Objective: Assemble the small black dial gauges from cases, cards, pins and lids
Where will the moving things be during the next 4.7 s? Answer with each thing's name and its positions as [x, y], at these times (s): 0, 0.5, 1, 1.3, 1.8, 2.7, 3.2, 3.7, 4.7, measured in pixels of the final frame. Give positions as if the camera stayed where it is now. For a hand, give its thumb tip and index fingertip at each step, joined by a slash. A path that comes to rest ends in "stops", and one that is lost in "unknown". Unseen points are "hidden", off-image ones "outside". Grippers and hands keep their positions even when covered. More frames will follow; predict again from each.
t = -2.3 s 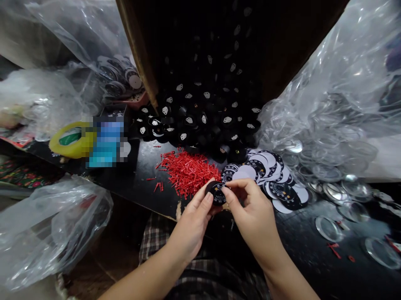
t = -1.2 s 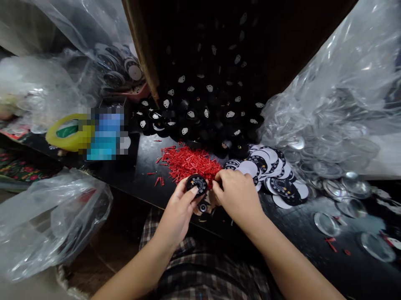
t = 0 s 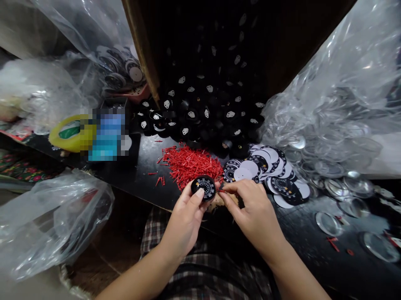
black round gauge case: [203, 188] [214, 185] [218, 189] [219, 195] [219, 191] [212, 196] [223, 189] [195, 187] [208, 194]
small red pointer pin: [220, 190] [217, 192] hidden hidden hidden [228, 194] [227, 197] hidden hidden
left hand: [205, 188]/[209, 181] [215, 188]/[214, 175] [221, 197]/[220, 185] [216, 205]/[220, 188] [221, 197]/[221, 188] [208, 197]/[209, 186] [224, 195]/[225, 183] [194, 185]/[194, 178] [207, 193]/[208, 184]
right hand: [222, 193]/[223, 195] [224, 195]/[222, 202] [227, 196]/[226, 204] [226, 201]/[228, 214] [231, 204]/[227, 200] [232, 198]/[230, 202] [231, 198]/[228, 205] [302, 233]/[298, 231] [224, 197]/[223, 200]

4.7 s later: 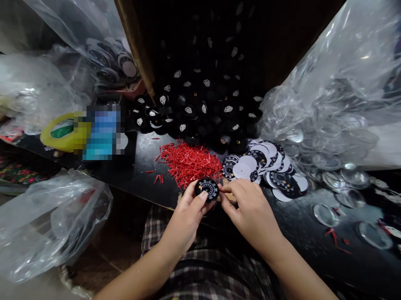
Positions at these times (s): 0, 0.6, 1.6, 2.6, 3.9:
black round gauge case: [207, 190] [216, 188] [217, 190] [237, 191] [217, 204]
small red pointer pin: [220, 191] [220, 193] [219, 190] [235, 192] hidden
left hand: [206, 189]/[207, 181] [221, 195]/[221, 181] [222, 197]/[220, 177] [226, 185]/[234, 186] [226, 214]/[229, 193]
right hand: [223, 193]/[223, 195] [226, 195]/[225, 202] [229, 196]/[224, 195] [263, 187]/[254, 175] [220, 182]/[227, 202]

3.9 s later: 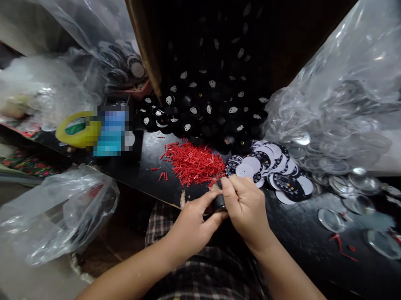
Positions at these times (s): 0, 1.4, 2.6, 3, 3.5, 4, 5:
black round gauge case: [219, 202] [192, 218] [192, 211] [193, 214] hidden hidden hidden
black round gauge case: hidden hidden hidden hidden hidden [209, 173] [209, 183]
black printed dial card: hidden hidden hidden hidden hidden [222, 183] [232, 188]
left hand: [227, 211]/[230, 192] [181, 196]/[191, 212] [173, 178]/[189, 199] [180, 187]/[189, 207] [181, 155]/[177, 149] [205, 183]/[204, 157] [198, 173]/[213, 171]
right hand: [222, 180]/[229, 200] [187, 219]/[201, 231] [189, 213]/[201, 219] [183, 218]/[194, 228] [197, 210]/[205, 223] [224, 182]/[216, 183] [237, 184]/[232, 177]

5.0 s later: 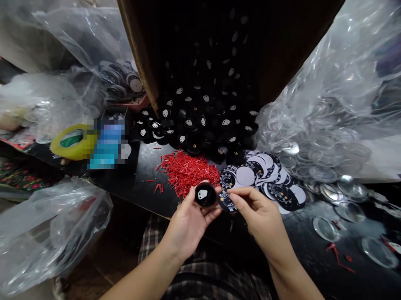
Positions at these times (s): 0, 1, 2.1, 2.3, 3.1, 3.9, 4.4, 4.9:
black round gauge case: [205, 195] [211, 215] [201, 200] [195, 195] [212, 193] [217, 197] [216, 201] [223, 198]
black printed dial card: [228, 201] [214, 219] [201, 201] [196, 195] [213, 194] [219, 200] hidden hidden
left hand: [194, 185]/[209, 183] [212, 218]/[216, 204] [200, 202]/[201, 191] [196, 197]/[191, 179] [213, 197]/[212, 184] [219, 206]/[219, 195] [216, 209]/[219, 195] unknown
right hand: [232, 196]/[228, 189] [223, 215]/[218, 209] [217, 199]/[219, 203] [221, 201]/[222, 207] [221, 203]/[219, 209] [225, 205]/[225, 215] [223, 209]/[228, 223] [232, 201]/[227, 204]

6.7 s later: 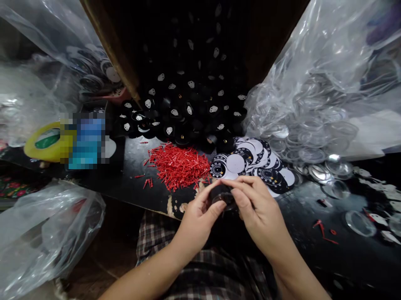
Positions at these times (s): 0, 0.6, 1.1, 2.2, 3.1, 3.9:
black round gauge case: [221, 197] [151, 223] hidden hidden hidden hidden
black round gauge case: hidden hidden hidden [188, 189] [204, 192] [183, 195]
black printed dial card: hidden hidden hidden [214, 187] [208, 193] [183, 195]
left hand: [227, 201]/[225, 181] [156, 225]/[158, 209] [188, 144]/[184, 131] [180, 178]/[192, 178] [205, 194]/[206, 179] [183, 196]/[184, 188]
right hand: [232, 192]/[223, 185] [200, 189]/[198, 199] [206, 203]/[205, 214] [214, 183]/[212, 172] [210, 188]/[215, 188] [204, 182]/[207, 184]

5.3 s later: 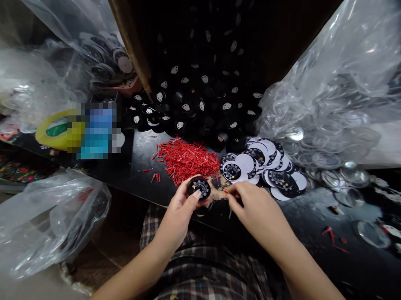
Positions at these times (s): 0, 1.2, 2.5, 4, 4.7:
black round gauge case: [199, 188] [214, 186] [221, 180] [236, 193] [130, 221]
black printed dial card: [199, 189] [216, 188] hidden hidden hidden
left hand: [200, 189]/[200, 179] [220, 193]/[220, 178] [220, 184]/[220, 174] [241, 198]/[238, 178] [142, 219]/[138, 202]
right hand: [231, 194]/[230, 196] [225, 195]/[223, 201] [230, 188]/[227, 191] [245, 181]/[235, 184] [238, 176]/[228, 184]

